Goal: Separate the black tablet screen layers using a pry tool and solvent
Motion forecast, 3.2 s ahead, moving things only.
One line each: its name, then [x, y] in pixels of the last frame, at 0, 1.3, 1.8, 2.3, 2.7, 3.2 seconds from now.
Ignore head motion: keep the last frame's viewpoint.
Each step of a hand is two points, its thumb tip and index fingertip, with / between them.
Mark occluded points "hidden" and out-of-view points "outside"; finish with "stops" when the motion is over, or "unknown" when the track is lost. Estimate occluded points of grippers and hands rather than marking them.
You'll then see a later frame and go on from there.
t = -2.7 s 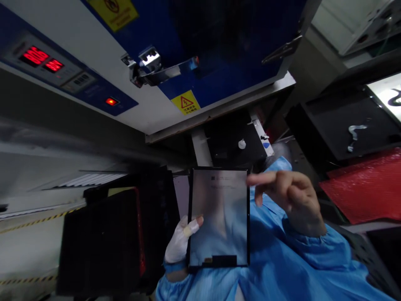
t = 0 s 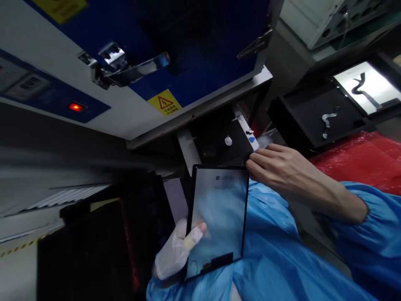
black-framed tablet screen with silver back: [217, 220] [213, 217] [210, 214] [206, 210] [206, 214] [205, 217]
left hand: [204, 219]/[203, 229] [195, 215]/[190, 225] unknown

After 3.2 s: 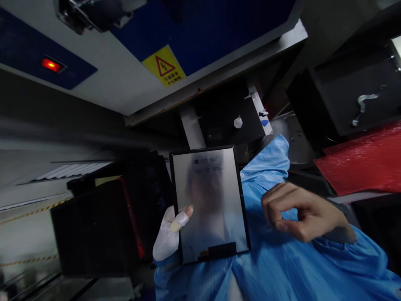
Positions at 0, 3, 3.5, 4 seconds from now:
black-framed tablet screen with silver back: [209, 204] [207, 200] [202, 201] [198, 201]
right hand: [269, 225]/[292, 237] [252, 189]/[252, 191] [267, 137]/[266, 139] [261, 104]/[267, 106]

